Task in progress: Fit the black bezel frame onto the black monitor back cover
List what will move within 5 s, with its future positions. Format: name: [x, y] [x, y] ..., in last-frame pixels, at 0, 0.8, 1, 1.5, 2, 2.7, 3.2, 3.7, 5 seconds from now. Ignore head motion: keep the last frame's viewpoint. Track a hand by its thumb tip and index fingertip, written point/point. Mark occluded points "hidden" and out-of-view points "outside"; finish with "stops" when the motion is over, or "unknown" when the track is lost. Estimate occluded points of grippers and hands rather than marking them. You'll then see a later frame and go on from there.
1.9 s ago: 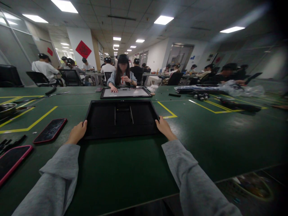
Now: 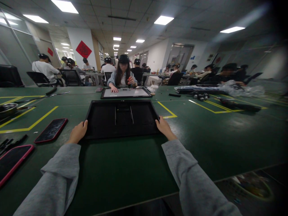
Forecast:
black bezel frame: [122, 119] [122, 118] [122, 118] [122, 118] [122, 119] [123, 119] [123, 119] [122, 116] [122, 113]
left hand: [87, 121]/[86, 126] [87, 121]/[86, 125] [87, 121]/[86, 126] [87, 121]/[86, 126] [87, 121]/[86, 126] [88, 122]/[86, 126] [88, 122]/[85, 126] [86, 120]/[82, 123] [85, 119]/[83, 117]
right hand: [157, 120]/[158, 117] [157, 120]/[158, 117] [157, 120]/[158, 118] [157, 120]/[158, 117] [157, 120]/[158, 117] [158, 120]/[158, 118] [157, 120]/[158, 117] [159, 118]/[158, 115] [161, 115]/[161, 112]

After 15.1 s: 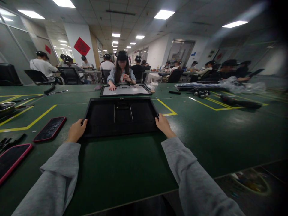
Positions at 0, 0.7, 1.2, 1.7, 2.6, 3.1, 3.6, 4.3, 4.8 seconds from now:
black bezel frame: [122, 117] [121, 117] [121, 117] [122, 117] [122, 117] [120, 109] [119, 106] [119, 106] [120, 110]
left hand: [87, 120]/[84, 121] [87, 120]/[84, 121] [87, 120]/[84, 121] [87, 120]/[84, 121] [87, 120]/[85, 121] [81, 117]/[80, 113] [79, 117]/[78, 113] [78, 117]/[78, 114] [82, 117]/[81, 115]
right hand: [157, 118]/[157, 115] [157, 118]/[157, 115] [156, 118]/[157, 115] [157, 118]/[158, 115] [158, 117]/[157, 115] [161, 113]/[162, 108] [163, 111]/[166, 105] [163, 111]/[166, 104] [161, 113]/[161, 108]

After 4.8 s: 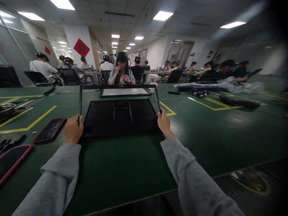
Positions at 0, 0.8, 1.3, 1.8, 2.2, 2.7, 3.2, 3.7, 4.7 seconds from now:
black bezel frame: [120, 111] [121, 116] stops
left hand: [82, 118]/[81, 115] [86, 120]/[85, 119] stops
right hand: [160, 113]/[160, 109] [159, 115]/[158, 112] [158, 117]/[157, 115] stops

